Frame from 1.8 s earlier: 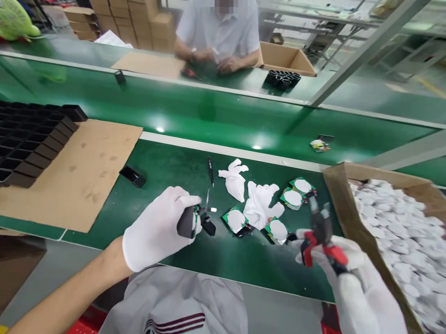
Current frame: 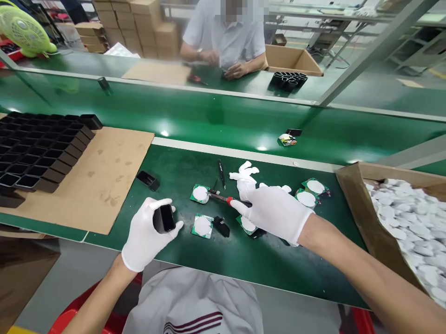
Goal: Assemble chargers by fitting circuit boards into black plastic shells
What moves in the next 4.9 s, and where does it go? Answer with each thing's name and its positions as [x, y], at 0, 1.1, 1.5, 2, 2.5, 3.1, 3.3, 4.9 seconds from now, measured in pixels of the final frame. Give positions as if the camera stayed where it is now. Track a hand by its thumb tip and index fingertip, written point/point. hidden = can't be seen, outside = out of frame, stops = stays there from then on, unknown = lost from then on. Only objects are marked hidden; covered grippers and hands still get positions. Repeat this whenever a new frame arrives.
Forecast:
black plastic charger shell: [164, 219] [161, 221] [195, 202] [190, 220] [188, 238] [184, 235] [182, 231] [199, 247]
red and black pliers: [229, 200] [338, 240] stops
green circuit board with plug cap: [315, 186] [314, 190] [308, 170] [222, 216] [214, 225] [211, 227] [204, 222] [214, 250]
left hand: [176, 217]/[170, 202] [177, 221]/[168, 201] [218, 198]/[210, 192] [216, 216]/[202, 201] [202, 229]/[196, 213] [197, 229]/[194, 212] [195, 226]/[188, 209] [223, 245]/[214, 221]
right hand: [230, 208]/[234, 205] [311, 188]/[317, 182] [320, 164]/[309, 154] [216, 237]/[238, 200] [213, 211]/[212, 212] [217, 202]/[214, 217] [230, 216]/[224, 220] [199, 282]/[212, 234]

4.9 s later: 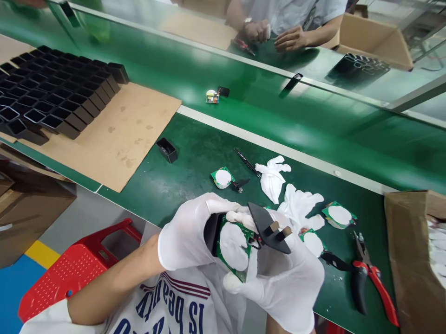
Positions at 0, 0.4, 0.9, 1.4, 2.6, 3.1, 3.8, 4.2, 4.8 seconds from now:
black plastic charger shell: [213, 235] [213, 237] [211, 237] [191, 213] [126, 193] [121, 188] [115, 165] [121, 161] [106, 171]
green circuit board with plug cap: [235, 246] [230, 244] [222, 239] [198, 215] [132, 190] [122, 178] hidden hidden [108, 162]
left hand: [240, 240]/[238, 213] [238, 250]/[237, 219] [235, 246]/[234, 220] [230, 228]/[209, 198] [144, 185]/[127, 169] [120, 191]/[132, 168] [98, 142]/[134, 142] [137, 153]/[143, 137] [121, 170]/[100, 167]
right hand: [213, 275]/[238, 228] [208, 261]/[230, 239] [201, 252]/[223, 225] [187, 222]/[207, 201] [129, 196]/[114, 174] [147, 198]/[145, 173] [182, 186]/[177, 179] [183, 185]/[177, 181] [109, 170]/[100, 163]

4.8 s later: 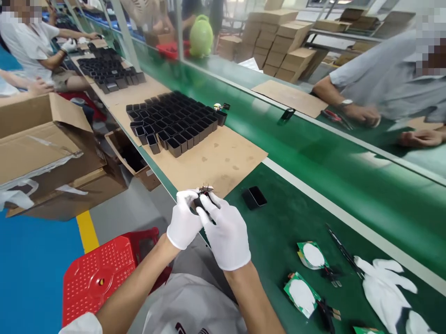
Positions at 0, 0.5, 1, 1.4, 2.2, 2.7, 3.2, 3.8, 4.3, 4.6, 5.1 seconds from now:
black plastic charger shell: [199, 204] [195, 192] [200, 197] [198, 196] [199, 195] [199, 197] [205, 188] [207, 191] [205, 189] [202, 193] [207, 193]
green circuit board with plug cap: [203, 197] [199, 186] [202, 195] [202, 192] [201, 189] [202, 189] [207, 182] [210, 185] [207, 183] [204, 187] [209, 187]
left hand: [206, 206]/[194, 197] [197, 191]/[194, 185] [205, 205]/[198, 186] [209, 203]/[202, 187] [199, 193]/[199, 187] [198, 196]/[198, 187] [206, 205]/[181, 180] [204, 206]/[190, 180] [206, 207]/[191, 182] [200, 200]/[181, 179] [196, 204]/[179, 181]
right hand: [205, 206]/[200, 197] [200, 197]/[195, 184] [212, 190]/[197, 169] [204, 192]/[201, 184] [201, 194]/[198, 190] [199, 199]/[197, 190] [207, 188]/[207, 184] [208, 190]/[208, 183] [206, 189]/[205, 183] [203, 193]/[202, 187] [206, 193]/[210, 189]

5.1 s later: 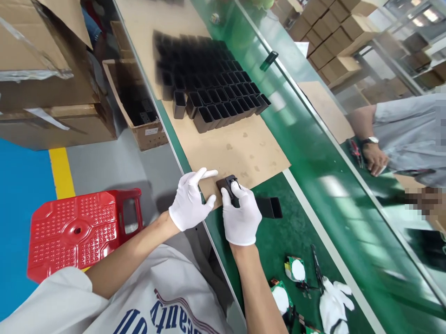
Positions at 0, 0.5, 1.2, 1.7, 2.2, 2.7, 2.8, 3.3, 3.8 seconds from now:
black plastic charger shell: [227, 188] [283, 215] [240, 230] outside outside [294, 328] [297, 327] outside outside
green circuit board with plug cap: [232, 183] [238, 199] [248, 227] outside [295, 330] [301, 332] [301, 332] outside [298, 333]
left hand: [209, 194]/[207, 169] [209, 193]/[209, 172] [226, 233]/[242, 207] outside/[274, 316] outside/[286, 320] [282, 325]/[322, 333] [284, 323]/outside [283, 321]/outside [281, 316]/outside
right hand: [227, 189]/[232, 186] [284, 211]/[269, 198] [244, 228]/[260, 214] outside outside outside outside outside outside

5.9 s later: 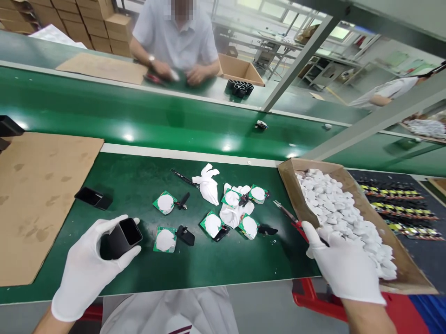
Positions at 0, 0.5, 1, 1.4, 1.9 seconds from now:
black plastic charger shell: [123, 238] [122, 240] [97, 249] [88, 263] [110, 268]
red and black pliers: [298, 225] [213, 239] stops
green circuit board with plug cap: [258, 194] [258, 194] [212, 215] [123, 244] [121, 253]
left hand: [133, 240]/[125, 220] [134, 240]/[126, 217] [93, 265]/[128, 225] [109, 273]/[120, 242] [135, 263]/[119, 244]
right hand: [298, 222]/[308, 245] [263, 204]/[268, 190] [202, 220]/[199, 220] [138, 249]/[125, 228] [145, 252]/[128, 216]

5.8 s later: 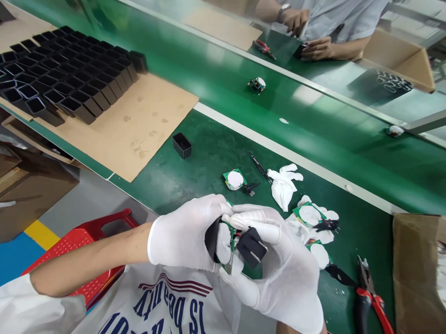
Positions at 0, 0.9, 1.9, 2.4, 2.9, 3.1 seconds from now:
black plastic charger shell: [213, 240] [201, 217] [197, 218] [198, 219] [205, 220] [207, 218]
green circuit board with plug cap: [226, 243] [211, 215] [209, 218] [208, 219] [218, 220] [220, 218]
left hand: [227, 261]/[223, 231] [218, 228]/[216, 200] [228, 235]/[209, 207] [223, 225]/[207, 200] [234, 229]/[215, 206] [233, 226]/[215, 197]
right hand: [224, 249]/[230, 222] [212, 229]/[210, 223] [206, 228]/[217, 214] [204, 227]/[215, 209] [211, 226]/[221, 207] [212, 224]/[226, 207]

